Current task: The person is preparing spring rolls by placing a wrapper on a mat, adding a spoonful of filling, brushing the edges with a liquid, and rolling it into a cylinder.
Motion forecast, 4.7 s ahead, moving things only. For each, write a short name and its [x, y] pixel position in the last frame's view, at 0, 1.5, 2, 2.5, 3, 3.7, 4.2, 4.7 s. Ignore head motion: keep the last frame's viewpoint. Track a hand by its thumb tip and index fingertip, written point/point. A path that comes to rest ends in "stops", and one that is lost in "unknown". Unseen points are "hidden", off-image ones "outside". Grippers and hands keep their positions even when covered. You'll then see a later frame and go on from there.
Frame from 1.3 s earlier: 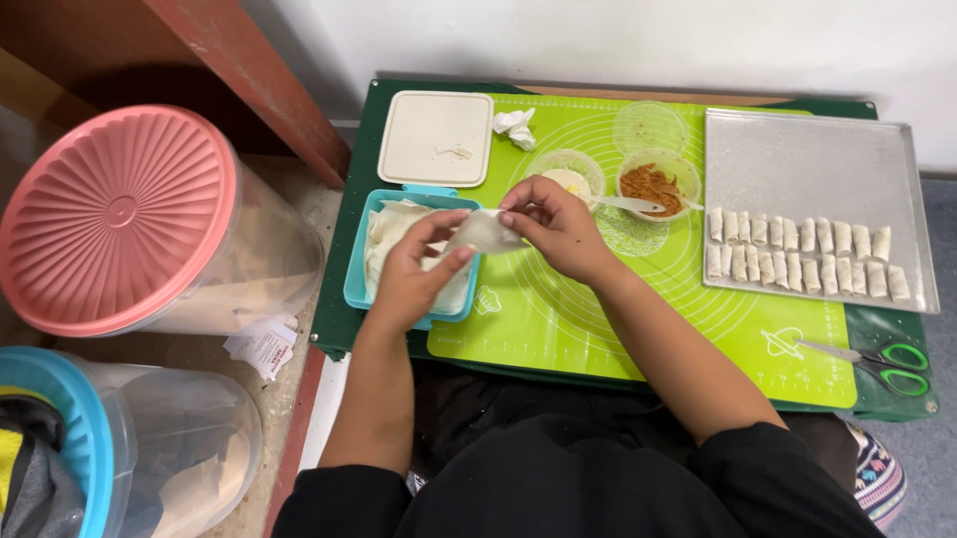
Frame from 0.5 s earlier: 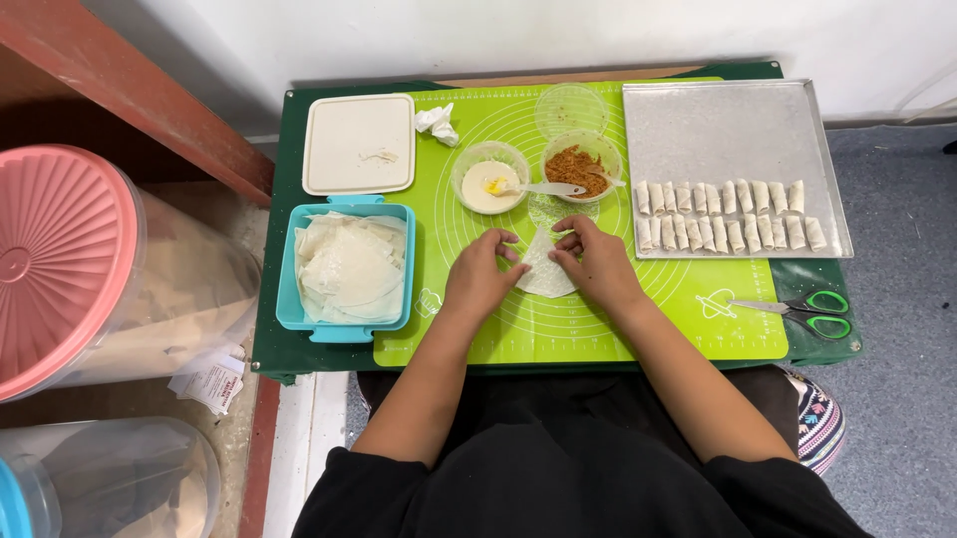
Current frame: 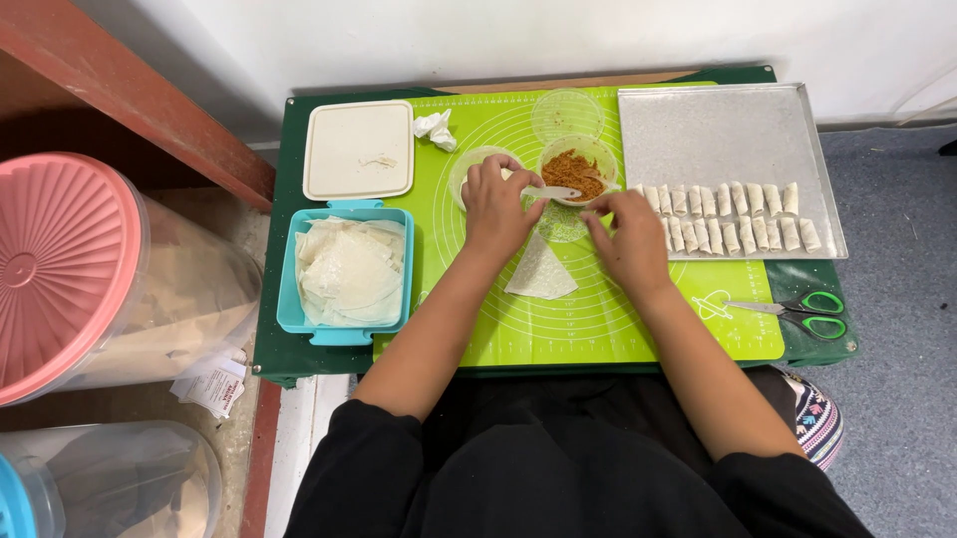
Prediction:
small clear plastic spoon: [604, 184] [609, 153] [606, 162] [604, 167] [608, 171] [585, 226] [571, 246] [569, 258]
pastry brush with yellow bristles and clear handle: [538, 191] [529, 167] stops
left hand: [540, 203]/[534, 188] [554, 204]/[553, 216] [556, 202]/[558, 212] [560, 201]/[560, 211] [545, 233]/[541, 236] [524, 266]/[516, 265] [520, 251]/[514, 253] [516, 298]/[513, 280]
right hand: [588, 216]/[589, 209] [626, 152]/[621, 141] [622, 164]/[621, 156] [619, 167]/[620, 160] [629, 172]/[633, 165] [606, 225]/[610, 218] [591, 250]/[596, 242] [586, 261]/[589, 250]

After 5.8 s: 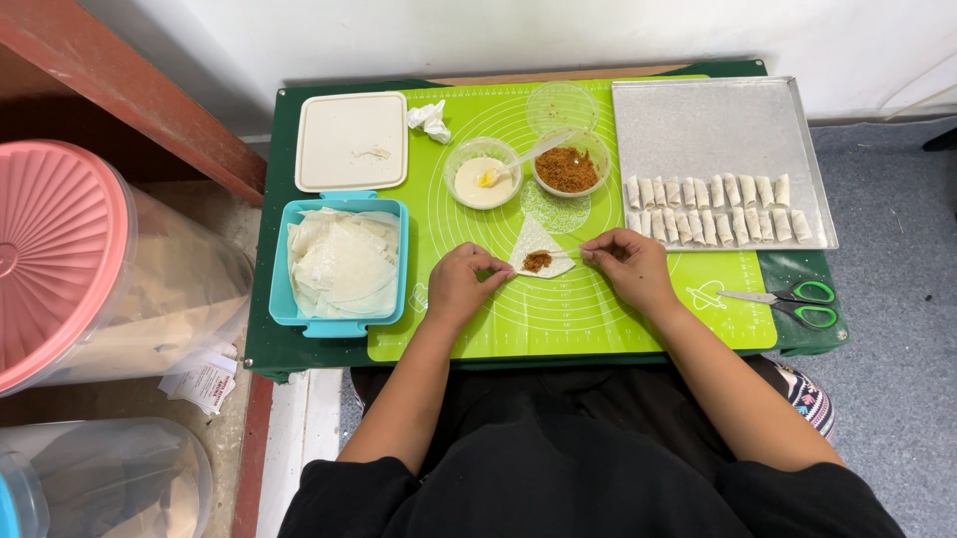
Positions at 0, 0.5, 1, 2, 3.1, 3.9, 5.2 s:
small clear plastic spoon: [564, 254] [556, 261] [557, 262] [545, 257] [556, 257] [563, 249] [564, 269]
right hand: [583, 254]/[584, 248] [580, 250]/[573, 261] [583, 253]/[571, 253] [557, 260]/[555, 252] [570, 260]/[565, 257] [582, 248]/[580, 239] [582, 272]/[583, 268]

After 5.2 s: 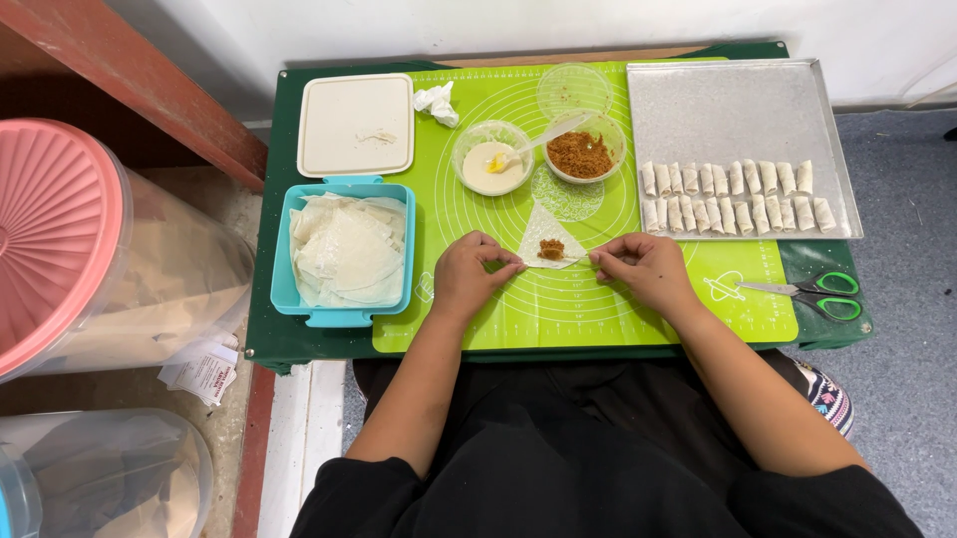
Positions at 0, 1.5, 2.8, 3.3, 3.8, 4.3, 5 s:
small clear plastic spoon: [577, 257] [585, 142] hidden hidden hidden [608, 155] [608, 155]
pastry brush with yellow bristles and clear handle: [532, 143] [532, 143] [555, 169] [570, 144] [581, 146] [586, 130] [588, 162]
left hand: [517, 267]/[516, 262] [508, 267]/[503, 262] [475, 180]/[466, 168] [473, 182]/[459, 167] [473, 182]/[459, 165] [469, 182]/[455, 167] [500, 221]/[490, 215]
right hand: [596, 261]/[597, 256] [577, 132]/[606, 95] [567, 171]/[565, 168] [591, 127]/[588, 133] [613, 116]/[611, 120] [621, 100]/[618, 107] [637, 154]/[633, 157]

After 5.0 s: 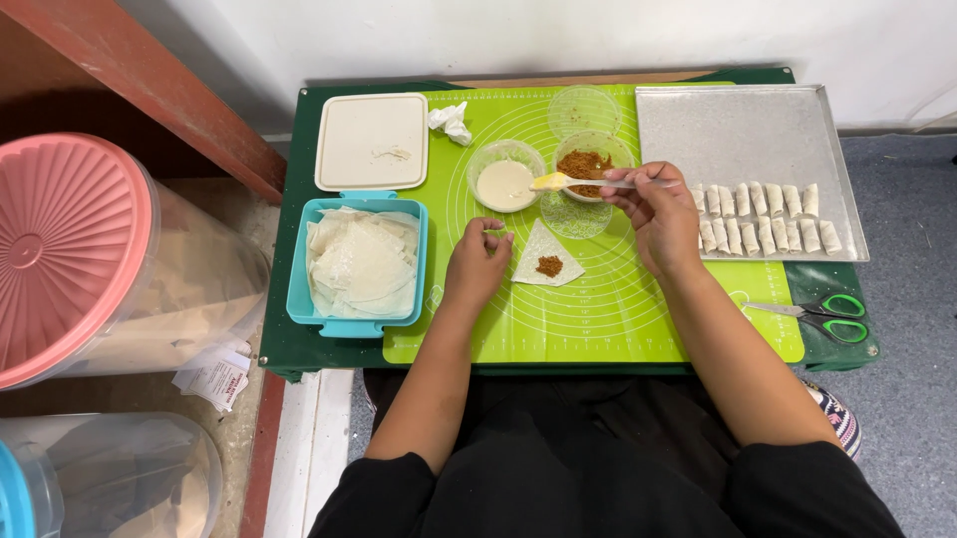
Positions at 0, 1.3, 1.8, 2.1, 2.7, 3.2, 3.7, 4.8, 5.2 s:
pastry brush with yellow bristles and clear handle: [595, 182] [596, 218] [599, 209] [602, 209] [553, 195] [574, 198] [595, 187] [594, 217] [589, 225]
left hand: [509, 237]/[499, 230] [524, 257]/[525, 240] [524, 258]/[525, 240] [523, 257]/[526, 242] [499, 238]/[488, 205] [503, 241]/[493, 204] [503, 239]/[492, 203] [517, 258]/[504, 242] [516, 258]/[504, 242]
right hand: [643, 175]/[639, 179] [632, 212]/[625, 208] [648, 204]/[640, 200] [652, 201]/[645, 197] [582, 200]/[571, 203] [604, 198]/[588, 200] [634, 177]/[628, 175] [631, 212]/[623, 208] [622, 219]/[613, 217]

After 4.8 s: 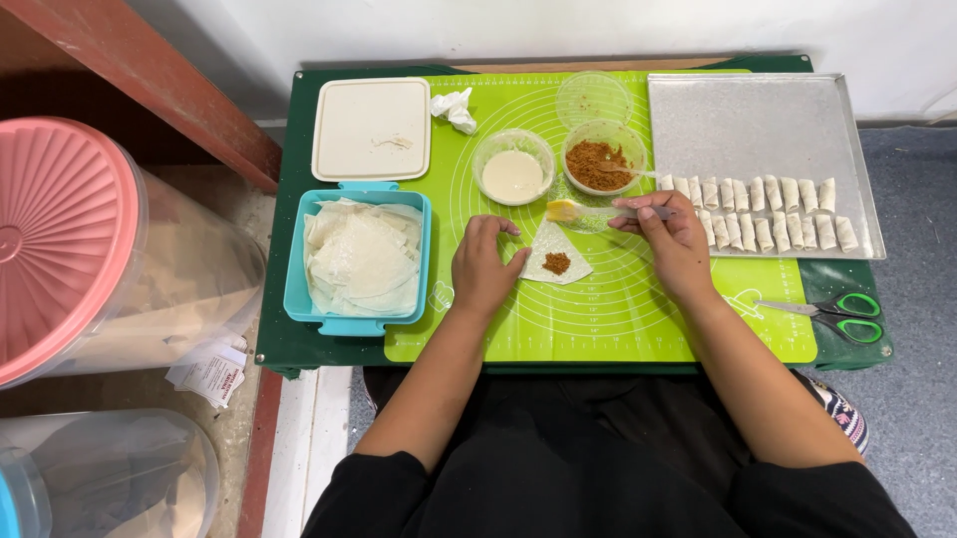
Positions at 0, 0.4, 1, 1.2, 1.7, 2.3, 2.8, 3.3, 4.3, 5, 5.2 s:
pastry brush with yellow bristles and clear handle: [607, 212] [601, 220] [602, 221] [610, 217] [617, 213] [608, 217] [614, 218] [609, 221] [584, 175] [570, 175] [570, 175]
left hand: [524, 253]/[512, 237] [524, 254]/[512, 237] [524, 253]/[512, 236] [524, 254]/[512, 236] [524, 253]/[512, 238] [523, 252]/[511, 237] [524, 254]/[511, 239] [524, 253]/[511, 238] [524, 254]/[510, 241] [516, 282]/[507, 272] [519, 290]/[514, 276]
right hand: [646, 207]/[638, 203] [637, 215]/[627, 213] [637, 216]/[626, 216] [651, 212]/[640, 212] [667, 211]/[657, 210] [648, 213]/[641, 211] [653, 212]/[643, 213] [645, 218]/[637, 218] [619, 176]/[612, 165] [600, 268]/[609, 270] [592, 276]/[600, 276]

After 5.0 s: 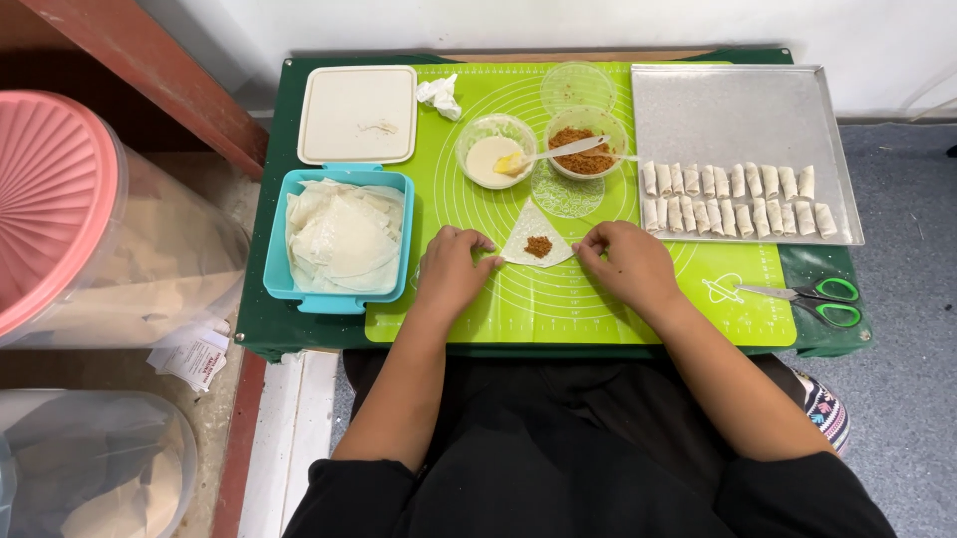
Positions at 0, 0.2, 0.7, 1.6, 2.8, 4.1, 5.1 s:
left hand: [495, 261]/[488, 252] [498, 269]/[494, 256] [497, 265]/[494, 257] [500, 260]/[501, 256] [520, 265]/[527, 245] [521, 268]/[531, 251] [527, 291]/[527, 257]
right hand: [578, 246]/[588, 250] [570, 253]/[579, 255] [557, 257]/[564, 247] [544, 265]/[546, 253] [545, 267]/[543, 256] [546, 264]/[541, 253] [547, 273]/[546, 263]

